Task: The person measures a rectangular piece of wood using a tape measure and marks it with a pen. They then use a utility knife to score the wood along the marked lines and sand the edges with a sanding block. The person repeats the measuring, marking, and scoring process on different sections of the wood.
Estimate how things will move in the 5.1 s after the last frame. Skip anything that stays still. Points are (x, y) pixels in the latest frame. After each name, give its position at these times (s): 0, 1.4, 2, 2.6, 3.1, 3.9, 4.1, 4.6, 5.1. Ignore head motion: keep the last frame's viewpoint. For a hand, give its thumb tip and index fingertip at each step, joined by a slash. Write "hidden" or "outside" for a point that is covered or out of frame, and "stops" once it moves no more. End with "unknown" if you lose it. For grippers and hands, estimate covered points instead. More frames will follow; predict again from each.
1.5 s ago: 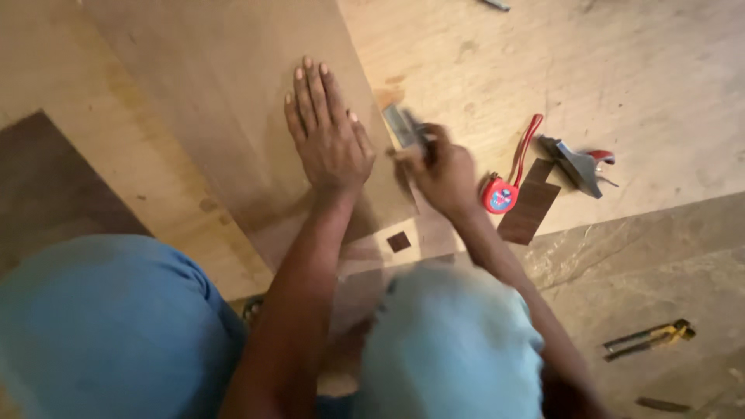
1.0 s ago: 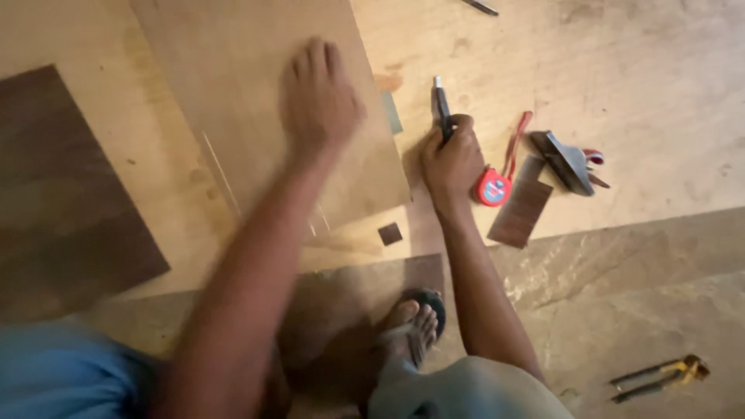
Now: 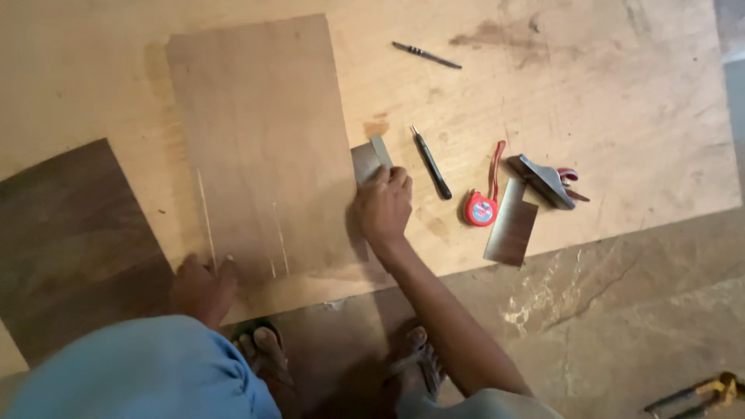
plywood board: (263, 149) (221, 128) (226, 142) (184, 124) stops
rectangular laminate piece with gray back: (365, 162) (337, 175) (340, 178) (342, 179) (332, 168) (352, 175) (347, 184) (346, 183) (347, 189)
narrow gray laminate strip: (382, 151) hidden hidden hidden hidden (398, 160) stops
left hand: (231, 259)/(204, 260) (233, 242)/(181, 204) (299, 255)/(324, 214) (273, 232)/(268, 194) (315, 181)/(318, 175) (304, 178)/(321, 178) (320, 184)/(330, 191) stops
right hand: (367, 185)/(381, 171) (355, 195)/(346, 150) (360, 193)/(356, 157) (362, 175)/(356, 161) (388, 157)/(386, 150) (386, 199)/(366, 195) (383, 201)/(365, 193) (379, 220)/(366, 212) (373, 228)/(363, 227)

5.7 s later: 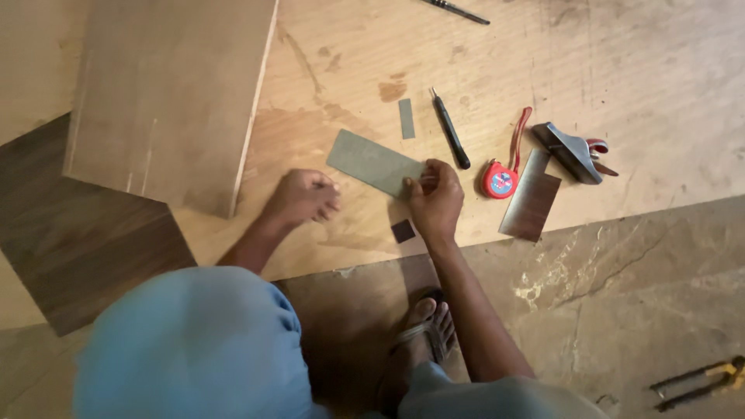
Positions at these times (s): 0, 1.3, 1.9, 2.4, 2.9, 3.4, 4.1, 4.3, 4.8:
rectangular laminate piece with gray back: (375, 164) (379, 169) (377, 172) (375, 175) (376, 182) stops
black and silver pen: (458, 10) hidden outside (364, 88) (346, 179) (354, 175) (358, 181) (357, 187) (354, 194)
right hand: (409, 180)/(426, 165) (385, 187)/(382, 163) (393, 182)/(389, 155) (379, 192)/(377, 169) (378, 200)/(373, 177) stops

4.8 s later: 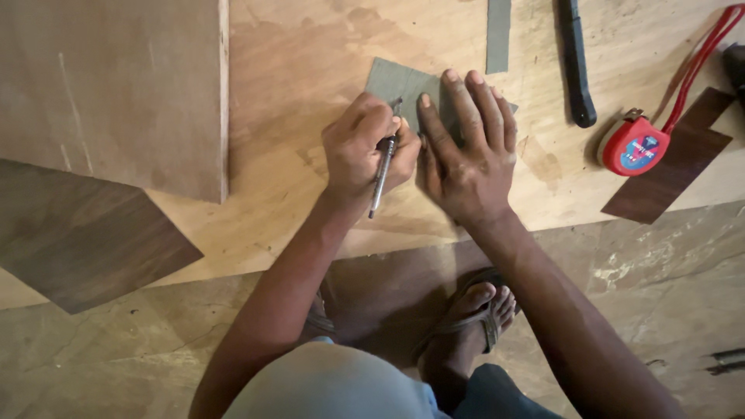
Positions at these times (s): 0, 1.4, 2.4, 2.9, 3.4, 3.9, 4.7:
plywood board: (105, 64) (105, 64) (105, 64) outside outside outside (308, 104)
rectangular laminate piece with gray back: (428, 98) (427, 100) (407, 105) (387, 96) stops
black and silver pen: (385, 158) (346, 140) (274, 147) (11, 26) outside hidden hidden
left hand: (402, 121)/(388, 131) (359, 103)/(347, 113) (272, 104)/(261, 74) (51, 21)/outside (22, 25)/outside outside (168, 120)/(190, 147)
right hand: (425, 133)/(424, 98) (430, 131)/(426, 99) (419, 134)/(447, 62) (306, 172)/(320, 122) (192, 201)/(209, 124) (173, 215)/(205, 137) (483, 127)/(440, 103)

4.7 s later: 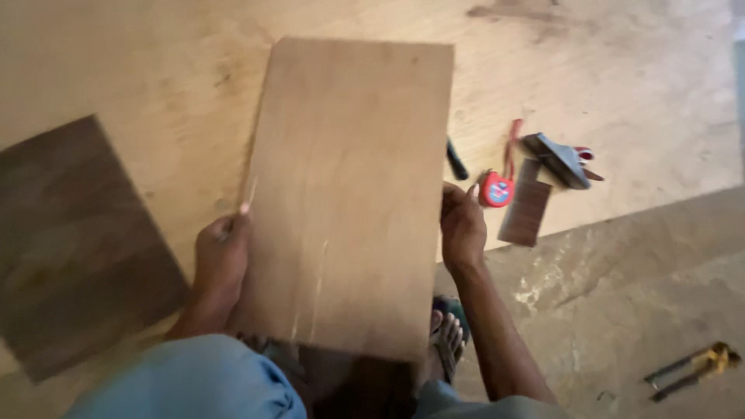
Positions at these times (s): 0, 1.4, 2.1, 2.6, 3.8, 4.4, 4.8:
plywood board: (347, 192) (347, 165) (354, 162) (493, 159) (240, 169) (216, 170) (222, 164)
rectangular laminate piece with gray back: (389, 185) (389, 185) (389, 185) (320, 191) hidden (334, 160) (333, 155)
black and silver pen: hidden (283, 256) (293, 249) (307, 169) (121, 156) (152, 202) (161, 203)
left hand: (242, 213)/(249, 233) (285, 232)/(269, 234) (283, 227)/(271, 226) (303, 197)/(323, 172) (129, 159)/(102, 144) (181, 198)/(143, 191) (202, 193)/(153, 187)
right hand: (449, 192)/(419, 186) (428, 179)/(432, 196) (429, 175)/(432, 192) (565, 187)/(561, 214) (318, 172)/(326, 187) (356, 175)/(365, 157) (339, 172)/(332, 141)

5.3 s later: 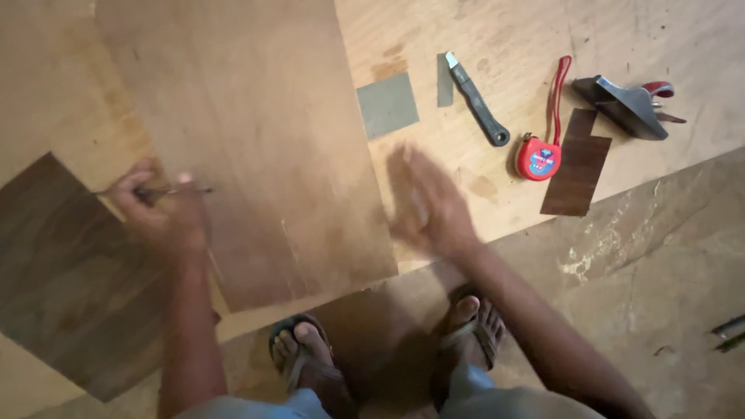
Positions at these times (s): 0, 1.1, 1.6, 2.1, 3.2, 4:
plywood board: (247, 134) (276, 134) (279, 124) (279, 124) (291, 125) (292, 125)
black and silver pen: (157, 191) (138, 54) (98, 57) (55, 61) (136, 36) (133, 35)
small dark laminate square: (434, 234) (434, 234) (434, 234) (658, 240) hidden hidden
left hand: (184, 174)/(149, 174) (142, 46)/(119, 26) (139, 40)/(112, 25) (130, 39)/(100, 25) (163, 35)/(126, 26) (157, 39)/(126, 28)
right hand: (391, 216)/(411, 149) (412, 280)/(413, 216) (466, 279)/(473, 245) (434, 284)/(459, 229) (407, 272)/(422, 218) (409, 271)/(424, 218)

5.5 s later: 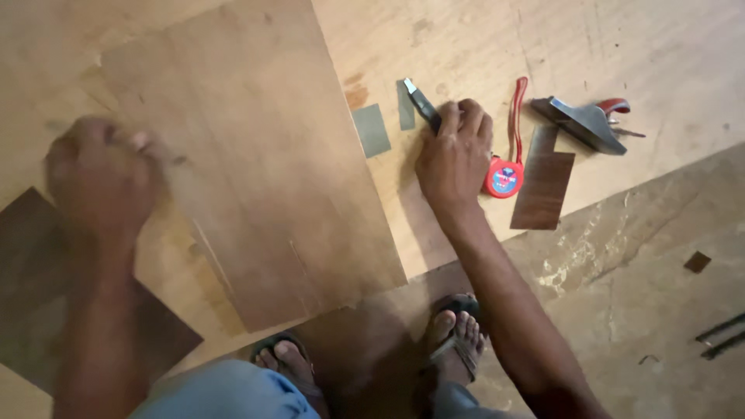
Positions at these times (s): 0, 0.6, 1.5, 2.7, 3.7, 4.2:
plywood board: (258, 157) (272, 164) (260, 154) (238, 145) (234, 151) (239, 155)
black utility knife: (427, 111) (487, 142) (381, 174) (384, 199) (378, 181) (383, 180)
black and silver pen: (128, 144) (129, 207) stops
left hand: (152, 151)/(125, 136) (333, 161)/(304, 99) (338, 140)/(303, 97) stops
right hand: (431, 136)/(446, 110) (480, 165)/(482, 168) (387, 195)/(380, 146) (388, 216)/(382, 168) (384, 202)/(376, 155) (397, 204)/(383, 155)

